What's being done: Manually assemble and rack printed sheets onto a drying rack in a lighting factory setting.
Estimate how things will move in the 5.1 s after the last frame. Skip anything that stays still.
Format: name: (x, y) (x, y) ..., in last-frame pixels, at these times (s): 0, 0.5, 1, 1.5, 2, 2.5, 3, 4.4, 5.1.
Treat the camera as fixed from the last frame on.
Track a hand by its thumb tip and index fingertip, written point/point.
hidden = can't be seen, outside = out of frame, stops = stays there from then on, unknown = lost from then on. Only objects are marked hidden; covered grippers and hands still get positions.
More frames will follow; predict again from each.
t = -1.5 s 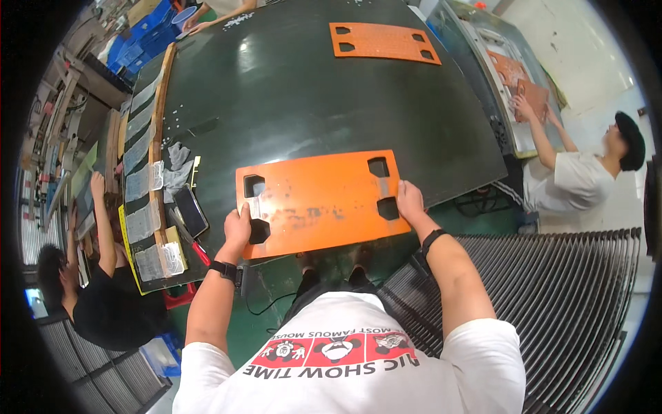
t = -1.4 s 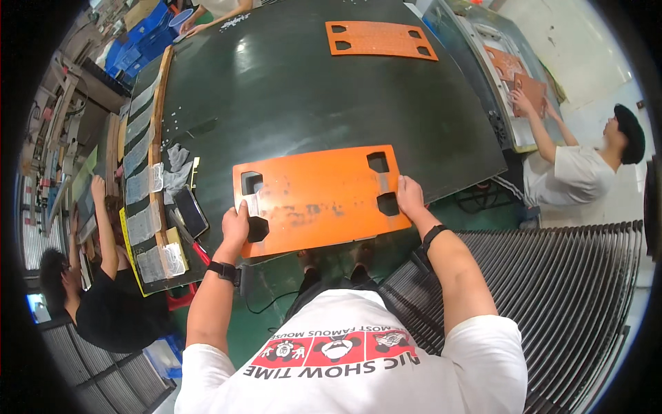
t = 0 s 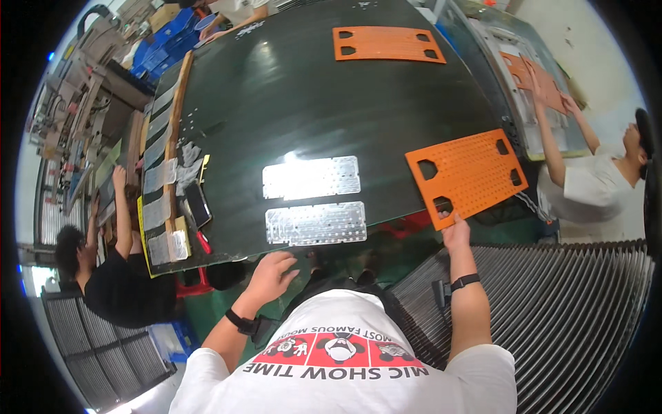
orange perforated jig board: (467, 176) (473, 170) (473, 170) (472, 167) (475, 168) (462, 155) (365, 111) (312, 117) (312, 117)
clear printed circuit sheet: (316, 224) (316, 224) (316, 224) (316, 224) (316, 224) (316, 224) (316, 224) (325, 229) (350, 229)
left hand: (296, 276)/(295, 263) (280, 300)/(276, 293) (275, 272)/(274, 268) (270, 201)/(269, 198) (268, 208)/(267, 207) (261, 223)/(260, 221) (293, 131)/(300, 136) (225, 253)/(223, 250) (255, 275)/(254, 271)
right hand: (457, 213)/(450, 209) (407, 230)/(398, 246) (423, 218)/(422, 223) (444, 205)/(455, 203) (444, 210)/(451, 198) (429, 192)/(438, 177) (312, 141)/(321, 129) (381, 218)/(379, 222) (399, 220)/(397, 221)

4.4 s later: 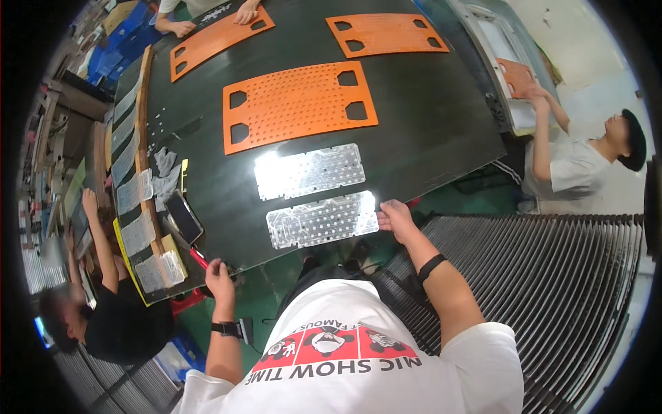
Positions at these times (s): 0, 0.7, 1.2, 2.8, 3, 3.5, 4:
clear printed circuit sheet: (322, 219) (351, 218) (443, 213) hidden hidden hidden hidden
left hand: (222, 263)/(219, 259) (260, 281)/(258, 277) (284, 245)/(291, 235) (282, 226)/(281, 218) (283, 248)/(287, 234) (287, 262)/(287, 257) (284, 284)/(282, 283)
right hand: (383, 203)/(380, 207) (403, 204)/(399, 204) (470, 205)/(469, 205) unknown

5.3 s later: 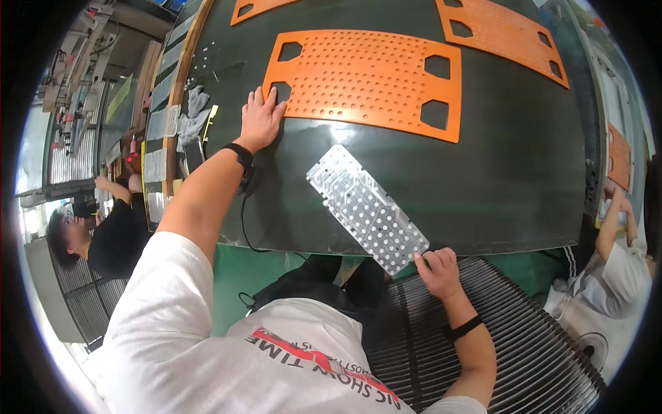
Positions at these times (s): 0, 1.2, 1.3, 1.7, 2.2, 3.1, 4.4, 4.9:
orange perforated jig board: (362, 81) (351, 141) (343, 157) (332, 165) stops
clear printed circuit sheet: (367, 209) (103, 262) (66, 256) hidden hidden (47, 263) (330, 203) (329, 203)
left hand: (282, 106)/(272, 88) (283, 209)/(275, 194) (276, 214)/(269, 199) (299, 160)/(314, 145) (276, 139)/(302, 131) (256, 161)/(268, 164) (277, 195)/(277, 194) (280, 195)/(270, 185)
right hand: (422, 265)/(418, 256) (500, 114)/(497, 104) unknown

